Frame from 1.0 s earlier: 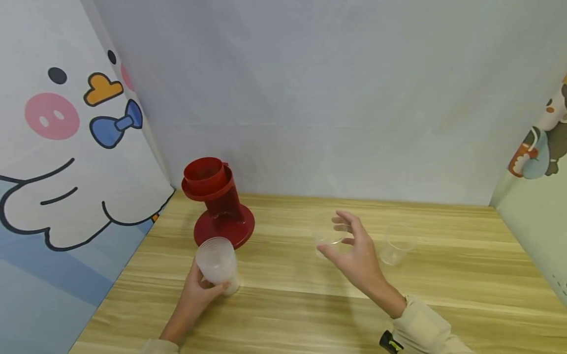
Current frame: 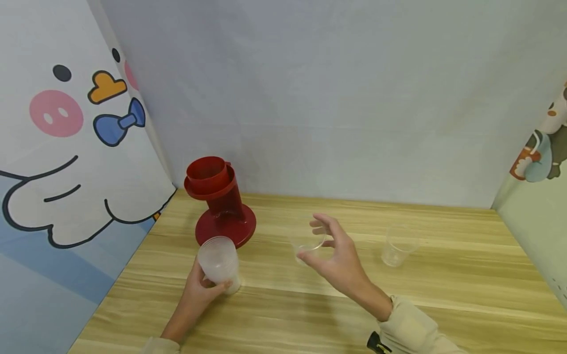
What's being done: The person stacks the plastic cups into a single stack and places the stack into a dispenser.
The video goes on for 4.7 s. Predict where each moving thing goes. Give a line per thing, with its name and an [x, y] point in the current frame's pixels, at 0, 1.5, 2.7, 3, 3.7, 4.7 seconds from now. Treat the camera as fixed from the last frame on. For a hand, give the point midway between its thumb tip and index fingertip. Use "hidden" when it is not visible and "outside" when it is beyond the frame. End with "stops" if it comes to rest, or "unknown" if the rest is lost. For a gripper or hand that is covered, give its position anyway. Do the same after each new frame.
clear plastic cup: [307, 238] [258, 226] [230, 224] [226, 225] [213, 231] [213, 245]
right hand: [300, 230] [255, 218] [229, 217] [225, 218] [212, 223] [213, 233]

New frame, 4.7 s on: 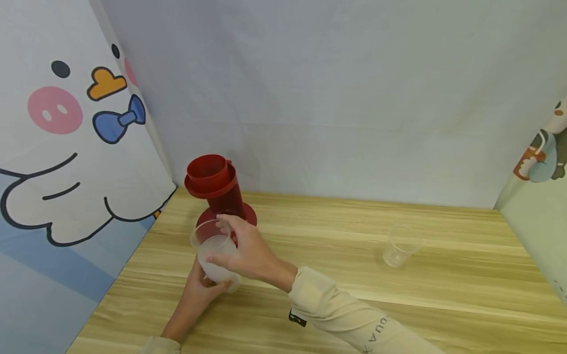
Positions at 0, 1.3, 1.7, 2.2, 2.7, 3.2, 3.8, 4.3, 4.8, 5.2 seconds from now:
clear plastic cup: [214, 244] [218, 256] hidden hidden hidden hidden hidden hidden hidden hidden
right hand: [213, 232] [224, 246] [240, 246] [261, 249] [277, 255] [298, 258] [321, 265] [343, 268] [368, 267] [391, 263]

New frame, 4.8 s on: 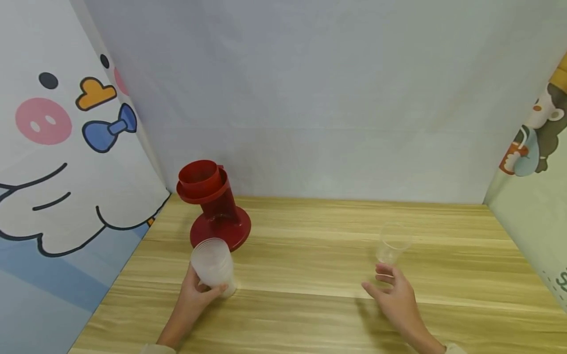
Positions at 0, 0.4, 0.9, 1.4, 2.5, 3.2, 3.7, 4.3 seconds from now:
clear plastic cup: [393, 245] [393, 245] [393, 245] [389, 244] [367, 240] [353, 237] [338, 236] [319, 233]
right hand: [361, 266] [384, 261] [386, 248] [381, 236] [360, 230] [345, 227] [331, 228] [313, 227]

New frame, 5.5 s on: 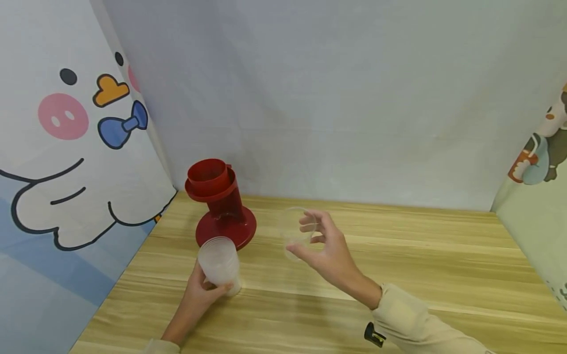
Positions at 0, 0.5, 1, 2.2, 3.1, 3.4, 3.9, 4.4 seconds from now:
clear plastic cup: [299, 232] [287, 229] [276, 226] [238, 218] [219, 229] [219, 236] [222, 247] hidden
right hand: [291, 226] [283, 222] [274, 218] [238, 212] [221, 223] [220, 228] [224, 239] [227, 246]

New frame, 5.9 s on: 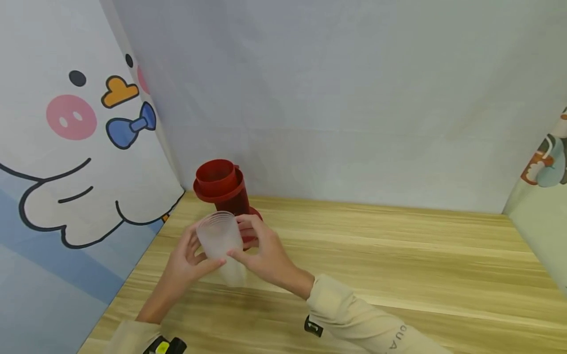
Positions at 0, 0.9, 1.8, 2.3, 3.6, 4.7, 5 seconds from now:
stack of translucent plastic cups: [223, 248] [214, 208] [203, 165] [198, 149] [204, 143] [211, 151] [213, 155]
left hand: [217, 235] [207, 199] [193, 156] [190, 142] [195, 137] [203, 148] [204, 152]
right hand: [231, 232] [221, 196] [211, 152] [210, 139] [215, 138] [222, 145] [223, 146]

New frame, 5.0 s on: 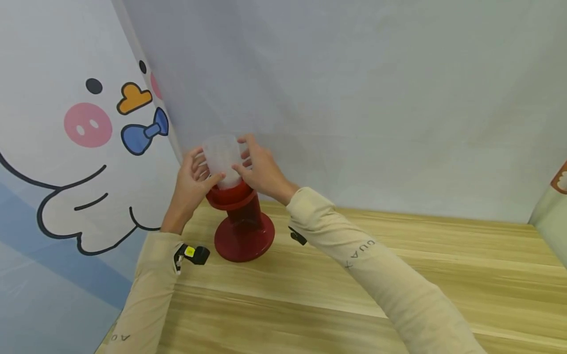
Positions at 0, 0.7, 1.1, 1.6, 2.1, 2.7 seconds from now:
stack of translucent plastic cups: [224, 163] [226, 172] [227, 175] [227, 179] stops
left hand: [215, 160] [219, 170] stops
right hand: [235, 155] [234, 164] [235, 166] [234, 167] [234, 174] [236, 176]

